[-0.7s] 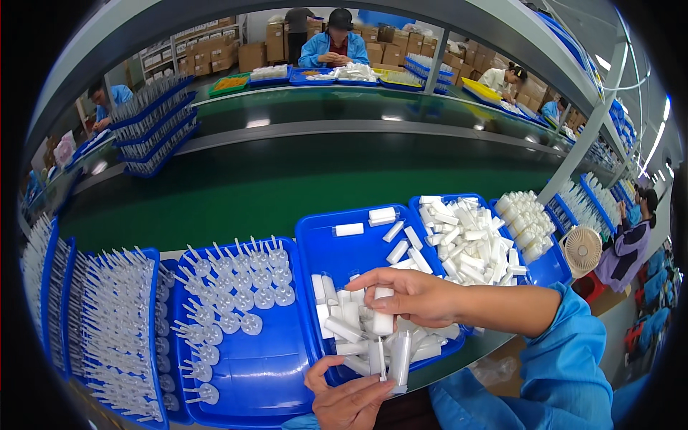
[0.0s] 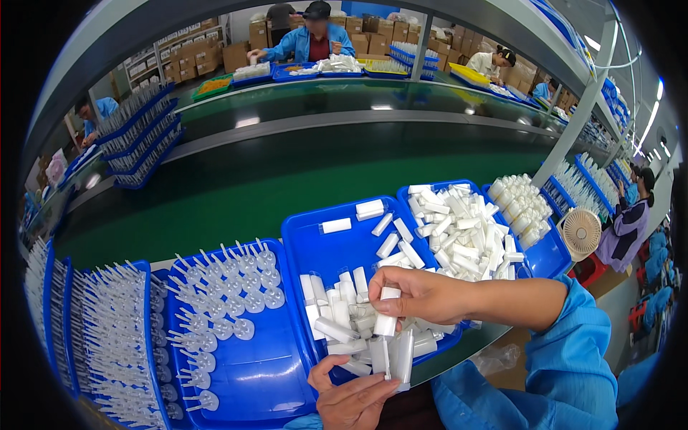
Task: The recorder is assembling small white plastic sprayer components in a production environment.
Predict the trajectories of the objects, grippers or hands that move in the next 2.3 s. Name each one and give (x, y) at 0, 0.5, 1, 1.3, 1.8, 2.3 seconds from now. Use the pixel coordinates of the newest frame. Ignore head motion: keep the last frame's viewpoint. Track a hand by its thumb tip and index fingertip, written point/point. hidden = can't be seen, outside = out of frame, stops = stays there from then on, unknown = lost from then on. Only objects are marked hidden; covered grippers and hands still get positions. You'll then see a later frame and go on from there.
white plastic sprayer tube: (387, 311) (398, 337) hidden hidden hidden hidden
bunch of white plastic tubes: (392, 359) (399, 367) (417, 398) (414, 393) (410, 385) (378, 376)
thin yellow rubber band: hidden hidden hidden (499, 284) (499, 284) (469, 270)
left hand: (388, 387)/(392, 382) (391, 392)/(396, 388) (414, 427)/(365, 378) outside/(423, 394) (437, 410)/(427, 388) (415, 379)/(404, 372)
right hand: (377, 309)/(372, 306) (390, 323)/(389, 324) (411, 390)/(402, 382) (434, 418)/(421, 408) (475, 300)/(483, 291) (472, 280)/(476, 280)

